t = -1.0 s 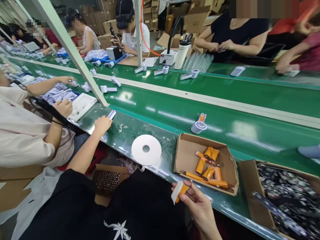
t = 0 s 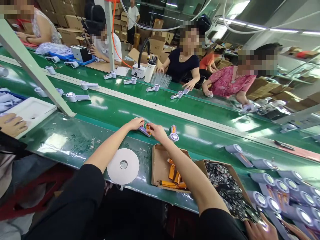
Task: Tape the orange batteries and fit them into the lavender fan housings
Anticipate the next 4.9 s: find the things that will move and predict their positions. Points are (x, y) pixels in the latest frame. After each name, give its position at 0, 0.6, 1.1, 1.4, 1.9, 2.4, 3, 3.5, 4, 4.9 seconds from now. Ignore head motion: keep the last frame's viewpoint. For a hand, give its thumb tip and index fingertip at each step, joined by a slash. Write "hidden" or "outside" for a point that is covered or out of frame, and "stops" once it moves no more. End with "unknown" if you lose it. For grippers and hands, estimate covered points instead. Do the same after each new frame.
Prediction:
white tape roll: (123, 165) (123, 165) (126, 155) (110, 142) (124, 147) (134, 160) (138, 162) (139, 165) (150, 167) (125, 150)
lavender fan housing: (143, 129) (147, 130) (179, 144) stops
orange battery: (148, 127) (151, 133) (183, 147) stops
orange battery: hidden hidden hidden hidden (175, 171) (170, 171) (178, 166) (180, 182) (177, 173) (206, 177)
left hand: (144, 123)/(143, 125) (145, 127)/(145, 121) (121, 175)/(124, 160) (113, 161)/(113, 148) (119, 162)/(123, 150) (123, 171)/(132, 161) (125, 172)/(134, 162) (127, 173)/(136, 165) (133, 172)/(146, 167) (109, 166)/(124, 149)
right hand: (147, 130)/(146, 125) (153, 136)/(150, 131) (141, 199)/(139, 188) (136, 205)/(133, 203) (171, 169)/(167, 168) (165, 164)/(162, 161) (173, 163)/(171, 161) (167, 180)/(168, 163) (166, 172)/(165, 157) (199, 174)/(207, 174)

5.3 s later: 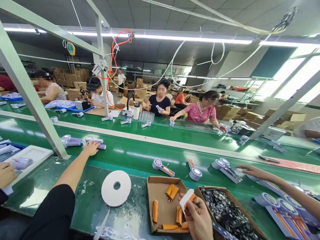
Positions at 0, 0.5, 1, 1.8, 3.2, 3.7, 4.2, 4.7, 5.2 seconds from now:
white tape roll: (116, 187) (116, 187) (116, 187) (116, 187) (99, 172) (126, 196) (130, 196) (107, 205) (107, 207)
lavender fan housing: (96, 145) (133, 165) (135, 164) (143, 167) (160, 166) stops
orange battery: (188, 200) (160, 175) (143, 160) (142, 166) (165, 164) stops
orange battery: hidden hidden hidden hidden hidden (170, 194) (163, 200) (155, 217) outside
left hand: (99, 148)/(101, 145) (130, 162)/(132, 165) (137, 158)/(137, 158) (143, 159)/(143, 160) (108, 195)/(108, 176) (116, 214)/(129, 199) (134, 223)/(137, 203) (117, 230)/(120, 207) (145, 237)/(148, 236)

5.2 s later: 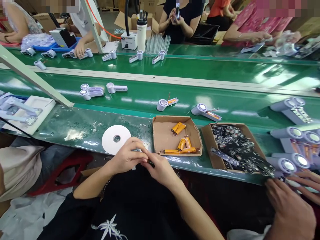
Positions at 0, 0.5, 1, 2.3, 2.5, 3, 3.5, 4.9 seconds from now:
white tape roll: (117, 139) (117, 139) (117, 139) (117, 139) (117, 139) (117, 139) (117, 139) (117, 132)
lavender fan housing: (116, 88) (116, 88) (122, 98) (138, 110) (138, 111) (142, 110) (141, 113) (150, 108)
orange battery: (149, 161) (160, 146) (158, 149) (145, 104) (146, 104) (148, 104) (149, 106) (156, 106)
left hand: (147, 159)/(150, 159) (127, 100)/(125, 93) (120, 96)/(120, 93) (139, 112)/(139, 112) (138, 114)/(141, 113) (140, 112)/(142, 114) (142, 111)/(142, 111) (116, 152)/(119, 138)
right hand: (143, 162)/(140, 154) (158, 149)/(157, 140) (154, 152)/(153, 142) (146, 108)/(147, 101) (147, 107)/(147, 102) (148, 107)/(149, 102) (149, 109)/(149, 104) (155, 160)/(153, 151)

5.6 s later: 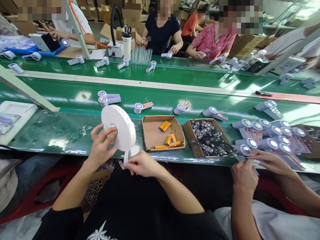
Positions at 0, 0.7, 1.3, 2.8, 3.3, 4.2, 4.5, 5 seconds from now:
white tape roll: (118, 127) (118, 131) (124, 135) (128, 143) (134, 157) (106, 144) stops
lavender fan housing: (109, 101) (109, 101) (109, 101) (109, 101) (109, 101) (109, 101) (140, 101) (141, 109)
orange battery: hidden (163, 130) (158, 137) (153, 151) (189, 128) (156, 165) (164, 172) (183, 141)
left hand: (116, 142)/(116, 132) (120, 148)/(118, 133) (124, 151)/(124, 136) (119, 155)/(130, 145) (125, 165)/(131, 153) (152, 159)/(153, 159) (142, 108)/(140, 108) (137, 112)/(137, 112)
right hand: (123, 166)/(127, 172) (164, 125)/(161, 127) (154, 141)/(153, 137) (148, 148)/(146, 136) (181, 130)/(187, 121) (140, 170)/(138, 166) (151, 173)/(148, 163) (167, 150)/(168, 141)

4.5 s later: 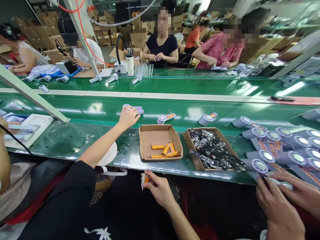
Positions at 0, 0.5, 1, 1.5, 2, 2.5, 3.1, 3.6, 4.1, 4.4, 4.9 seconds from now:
white tape roll: (107, 153) (107, 153) (107, 153) (107, 153) (107, 153) (106, 152) (105, 153) (103, 136) (105, 138) (120, 146) (119, 144)
lavender fan housing: (135, 112) (138, 119) (141, 119) (141, 119) (137, 118) (165, 116) stops
lavender fan housing: (131, 107) (131, 107) (131, 107) (131, 107) (131, 107) (141, 111) (122, 135) (128, 131) stops
orange battery: (146, 179) (156, 148) (130, 108) (133, 115) (151, 117) (170, 119) stops
orange battery: (158, 147) (158, 147) (158, 147) (158, 147) (158, 147) (158, 147) (158, 147) (158, 147) (154, 145) (144, 147) (141, 146)
left hand: (139, 118)/(138, 118) (137, 122)/(136, 121) (142, 119)/(141, 120) (144, 113)/(145, 114) (141, 118)/(142, 114) (108, 161)/(111, 151) (102, 169)/(104, 153) (109, 152)/(104, 139) (110, 153)/(105, 140) (114, 159)/(122, 149) (116, 156)/(124, 148)
right hand: (144, 183)/(142, 173) (158, 159)/(161, 150) (143, 118)/(142, 113) (144, 122)/(144, 118) (146, 122)/(146, 121) (150, 116)/(152, 114) (128, 134)/(125, 133) (115, 177)/(121, 182) (153, 148)/(153, 145) (137, 156)/(142, 143) (139, 150)/(139, 138)

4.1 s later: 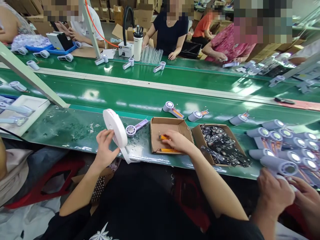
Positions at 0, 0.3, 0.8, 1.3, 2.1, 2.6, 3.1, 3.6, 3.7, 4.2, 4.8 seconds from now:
white tape roll: (115, 128) (132, 138) (133, 135) (137, 140) (105, 138) stops
shallow cardboard battery box: (171, 136) (171, 136) (171, 136) (171, 136) (171, 136) (173, 133) (176, 131) (173, 134) stops
lavender fan housing: (135, 128) (135, 128) (135, 128) (135, 128) (138, 126) (140, 111) (142, 111) (144, 111) (144, 111) (145, 111) (147, 106)
orange battery: (165, 137) (162, 141) (156, 139) (166, 142) (169, 131) (164, 128) (160, 125) (148, 106) (148, 107) (146, 112) (152, 103)
left hand: (119, 144)/(115, 130) (124, 150)/(133, 141) (127, 148)/(137, 140) (138, 156)/(140, 144) (141, 135)/(137, 129) (132, 113)/(137, 113) unknown
right hand: (163, 141)/(162, 138) (155, 150)/(158, 136) (155, 143)/(153, 130) (162, 142)/(166, 135) (165, 135)/(170, 125) unknown

